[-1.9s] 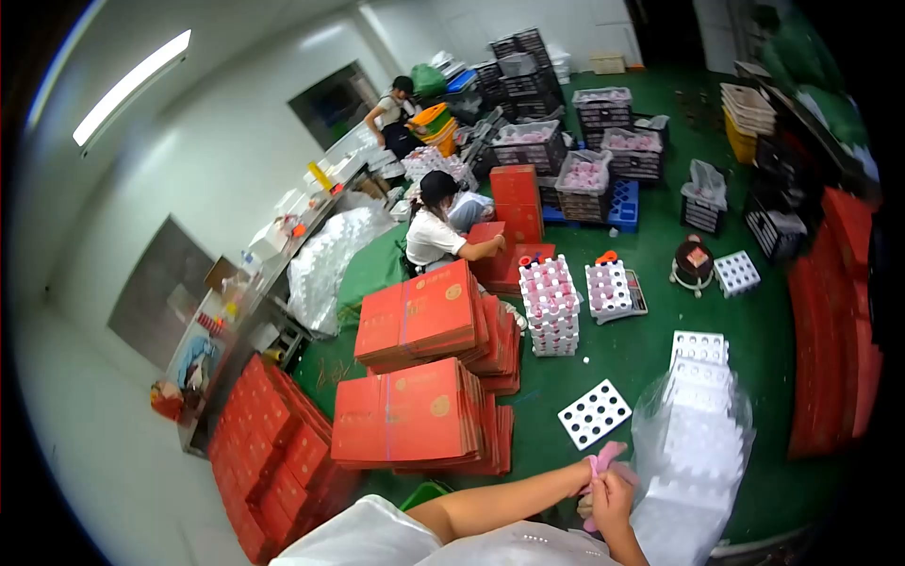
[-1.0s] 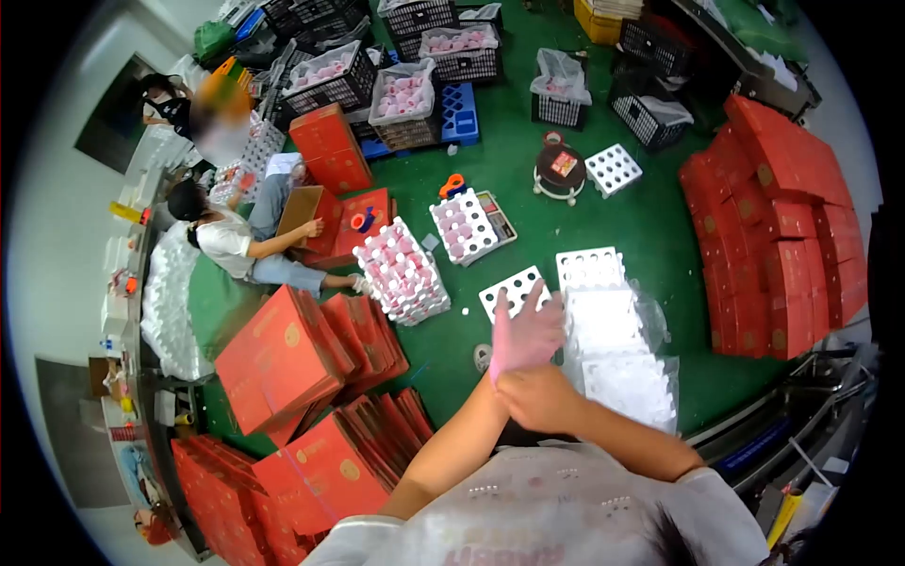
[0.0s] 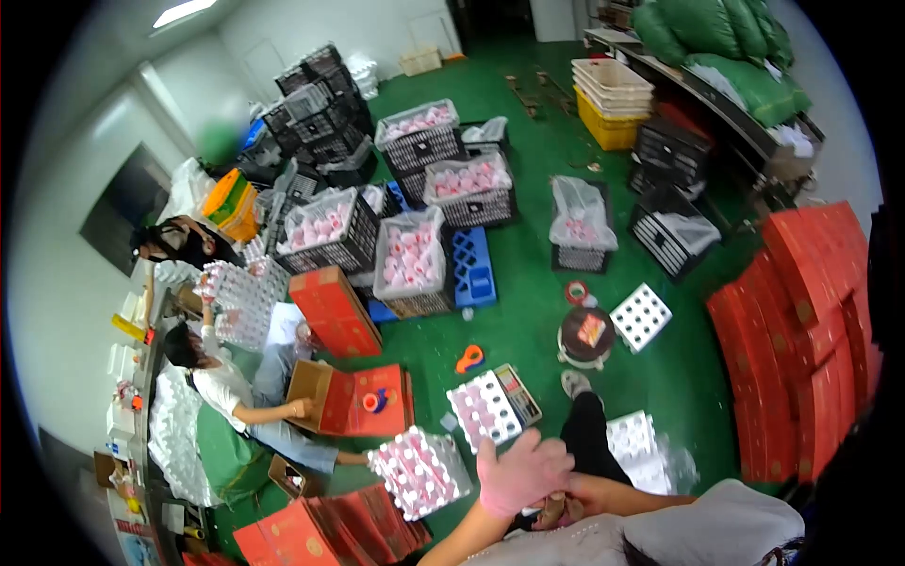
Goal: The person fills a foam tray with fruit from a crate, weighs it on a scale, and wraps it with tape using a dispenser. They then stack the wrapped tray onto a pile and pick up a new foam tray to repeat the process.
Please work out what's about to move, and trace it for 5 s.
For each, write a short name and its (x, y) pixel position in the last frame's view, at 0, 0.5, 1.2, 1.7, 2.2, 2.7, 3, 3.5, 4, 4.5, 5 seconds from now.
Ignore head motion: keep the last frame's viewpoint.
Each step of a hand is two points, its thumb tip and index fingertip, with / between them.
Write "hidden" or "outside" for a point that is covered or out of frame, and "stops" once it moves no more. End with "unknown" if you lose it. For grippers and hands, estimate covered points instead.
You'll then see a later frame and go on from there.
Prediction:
left hand: (487, 438)/(516, 438) (557, 192)/(591, 179) (471, 292)/(469, 287) (466, 340)/(457, 332) (452, 365)/(456, 360) (509, 376)/(505, 379) (521, 375)/(520, 378) (511, 354)/(505, 359) (524, 326)/(523, 326) (521, 337)/(518, 343) (546, 321)/(549, 326)
right hand: (538, 489)/(529, 503) (555, 279)/(554, 294) (445, 222)/(427, 247) (434, 317)/(419, 315) (465, 346)/(456, 349) (507, 374)/(504, 375) (524, 380)/(518, 382) (524, 349)/(518, 349) (511, 340)/(509, 348) (500, 327)/(497, 348) (512, 352)/(513, 358)

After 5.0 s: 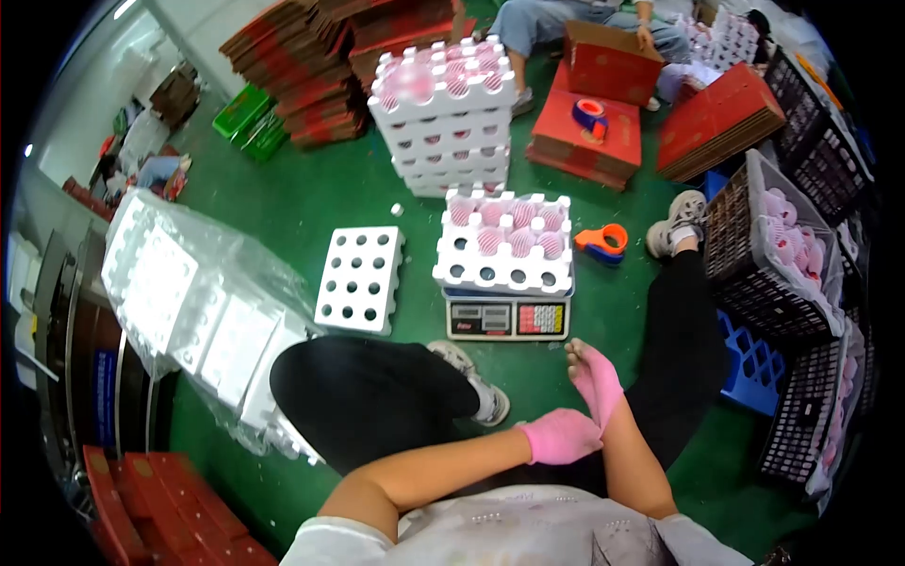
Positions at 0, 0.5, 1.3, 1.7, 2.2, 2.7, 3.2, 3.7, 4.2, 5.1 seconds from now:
lined crate full of fruit: (775, 248) (775, 248) (775, 248) (780, 258) (779, 305) (770, 307) stops
red fruit in foam net: hidden hidden hidden hidden hidden (764, 249) (639, 326) (498, 296) (501, 310) (453, 241)
left hand: (596, 447)/(582, 446) (387, 309)/(400, 288) (441, 279)/(435, 262) (443, 274)/(432, 261) (420, 283)/(408, 272) (318, 229)/(316, 202) (617, 305)/(635, 283) (499, 319)/(475, 280) (491, 319)/(490, 291) (473, 300)/(487, 291)
right hand: (582, 344)/(570, 341) (563, 311)/(561, 329) (741, 240)/(750, 227) (784, 291)/(792, 291) (757, 355)/(769, 350) (748, 264)/(752, 248) (638, 365)/(657, 296) (503, 287)/(499, 271) (498, 295)/(485, 253) (447, 246)/(448, 228)

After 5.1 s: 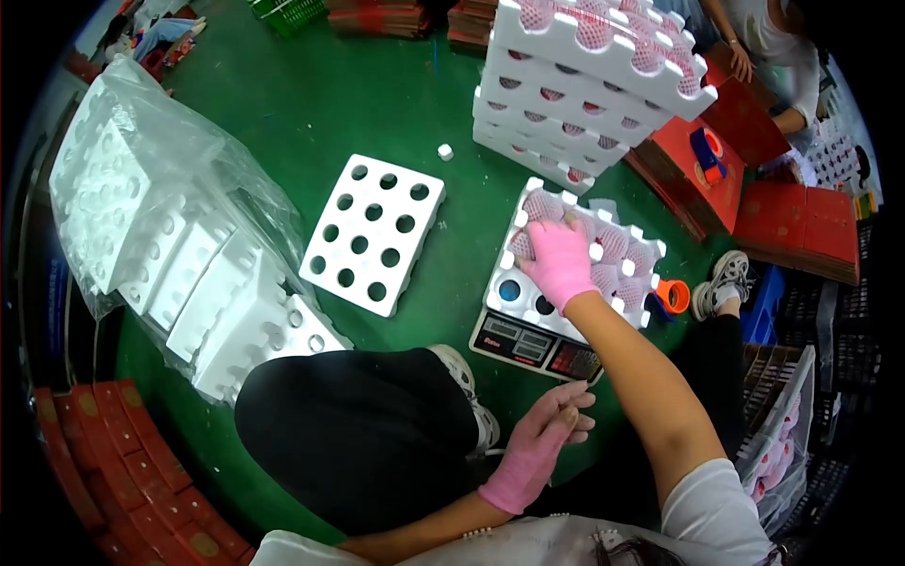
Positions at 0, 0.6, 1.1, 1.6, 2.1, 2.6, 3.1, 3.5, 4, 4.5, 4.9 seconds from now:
red fruit in foam net: hidden hidden hidden hidden (808, 474) (635, 464) (601, 454) (577, 429) (530, 295) (513, 289) (515, 289)
left hand: (572, 411)/(582, 387) (628, 465)/(638, 444) (601, 468)/(604, 457) (612, 456)/(601, 448) (636, 449)/(635, 436) (634, 473)/(633, 437) (596, 440)/(604, 434) (570, 424)/(568, 414) (549, 416)/(545, 384) (579, 425)/(586, 403) (609, 458)/(615, 445)
right hand: (522, 257)/(532, 234) (690, 358)/(706, 304) (750, 505)/(752, 493) (794, 465)/(804, 451) (799, 499)/(821, 457) (657, 500)/(688, 473) (632, 458)/(645, 422) (586, 466)/(592, 424) (529, 318)/(541, 273) (516, 303)/(517, 276) (608, 361)/(638, 315)

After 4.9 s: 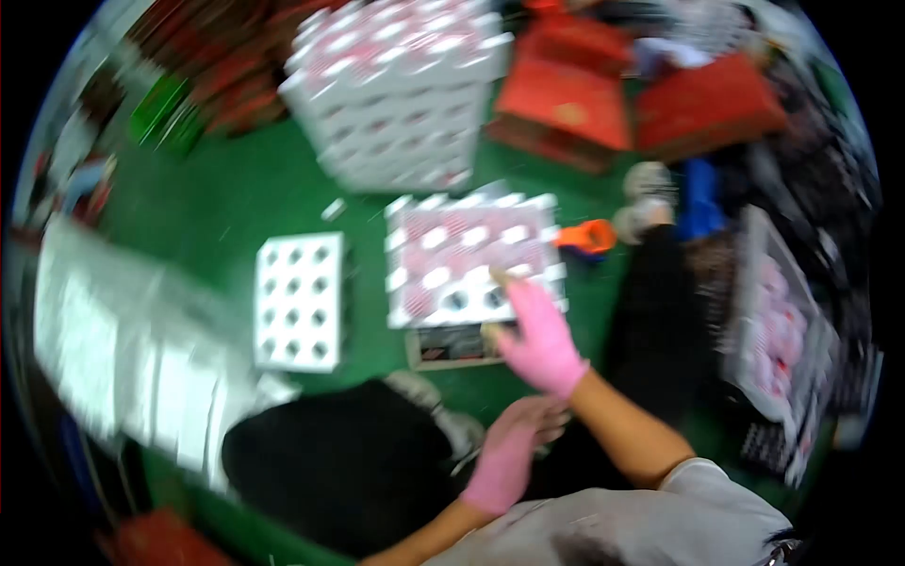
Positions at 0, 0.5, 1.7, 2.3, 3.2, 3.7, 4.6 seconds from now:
red fruit in foam net: hidden hidden (571, 446) (534, 434) (454, 299) stops
left hand: (539, 414)/(549, 400) (591, 410)/(592, 390) (547, 443)/(569, 402) (526, 440)/(521, 406) (511, 403)/(530, 391) (517, 402)/(534, 393) (537, 417)/(551, 411)
right hand: (492, 327)/(498, 274) (795, 415)/(803, 401) (606, 432)/(592, 399) (553, 411)/(551, 387) (471, 309)/(451, 283) (458, 304)/(449, 288) (786, 388)/(792, 374)

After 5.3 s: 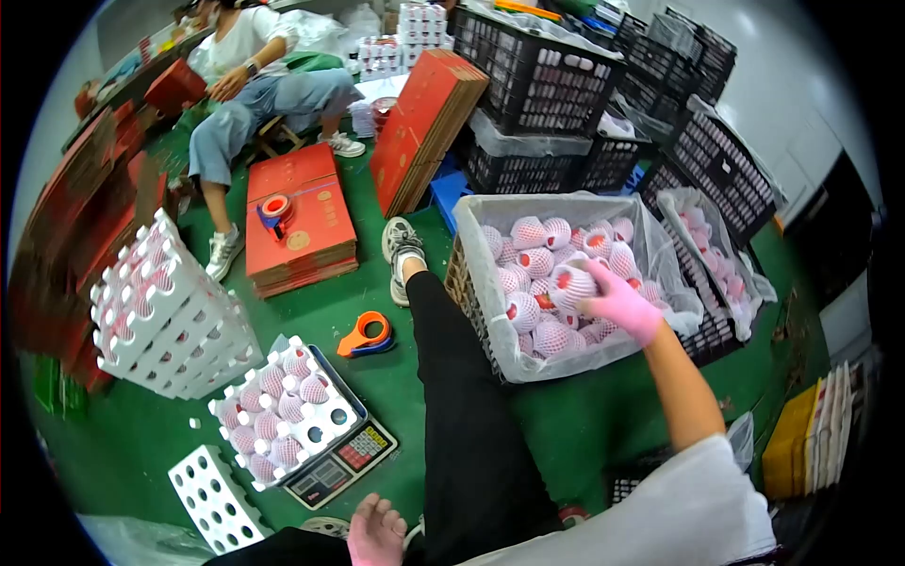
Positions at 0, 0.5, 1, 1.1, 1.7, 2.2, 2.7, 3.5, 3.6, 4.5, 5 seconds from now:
lined black crate with a few fruits: (707, 460) hidden hidden hidden hidden hidden hidden (693, 490) (691, 480) (659, 467) (659, 467)
red fruit in foam net: (573, 287) (348, 529) (342, 538) (334, 536) (290, 450) (296, 437) (307, 432) stops
red fruit in foam net: hidden hidden hidden hidden hidden hidden hidden hidden hidden (643, 472) (587, 447)
left hand: (360, 509)/(373, 495) (318, 544)/(329, 494) (317, 538)/(322, 514) (327, 538)/(315, 511) (310, 511)/(332, 492) (345, 508)/(360, 494) unknown
right hand: (579, 309)/(570, 269) (372, 532)/(341, 492) (331, 514)/(337, 507) (337, 517)/(328, 493) (294, 466)/(279, 434) (301, 447)/(284, 425) (393, 447)/(376, 415) (655, 481)/(663, 480) (637, 470)/(644, 470) (640, 479)/(653, 461) (628, 431)/(563, 455)

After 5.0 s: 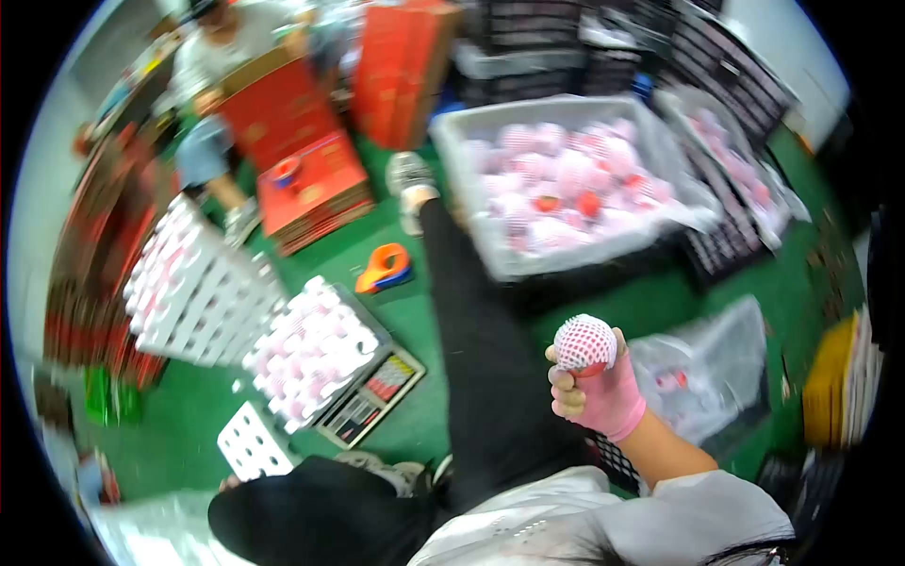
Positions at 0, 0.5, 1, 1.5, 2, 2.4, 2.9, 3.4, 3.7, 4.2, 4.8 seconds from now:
orange and blue tape dispenser: (383, 269) (383, 269) (383, 269) (383, 269) (383, 269) (381, 271) (290, 303) (270, 377) (271, 359) (342, 262) (363, 257)
red fruit in foam net: (584, 347) (330, 343) (351, 346) stops
left hand: (235, 473)/(250, 463) (288, 561)/(293, 547) (292, 543)/(298, 529) (288, 521)/(295, 507) (286, 516)/(291, 502) (261, 499)/(266, 496) (216, 375)/(219, 356) (244, 390)/(252, 385) (257, 378)/(262, 375) (244, 377)/(247, 377) (255, 376)/(259, 378)
right hand: (630, 328)/(555, 355) (334, 357)/(316, 329) (358, 357)/(338, 344) (366, 304)/(362, 288) (352, 281)/(357, 263) (399, 287)/(391, 269) (318, 322)/(297, 309) (301, 387)/(280, 380) (297, 365)/(289, 357) (360, 262)/(360, 249) (368, 259)/(385, 250)

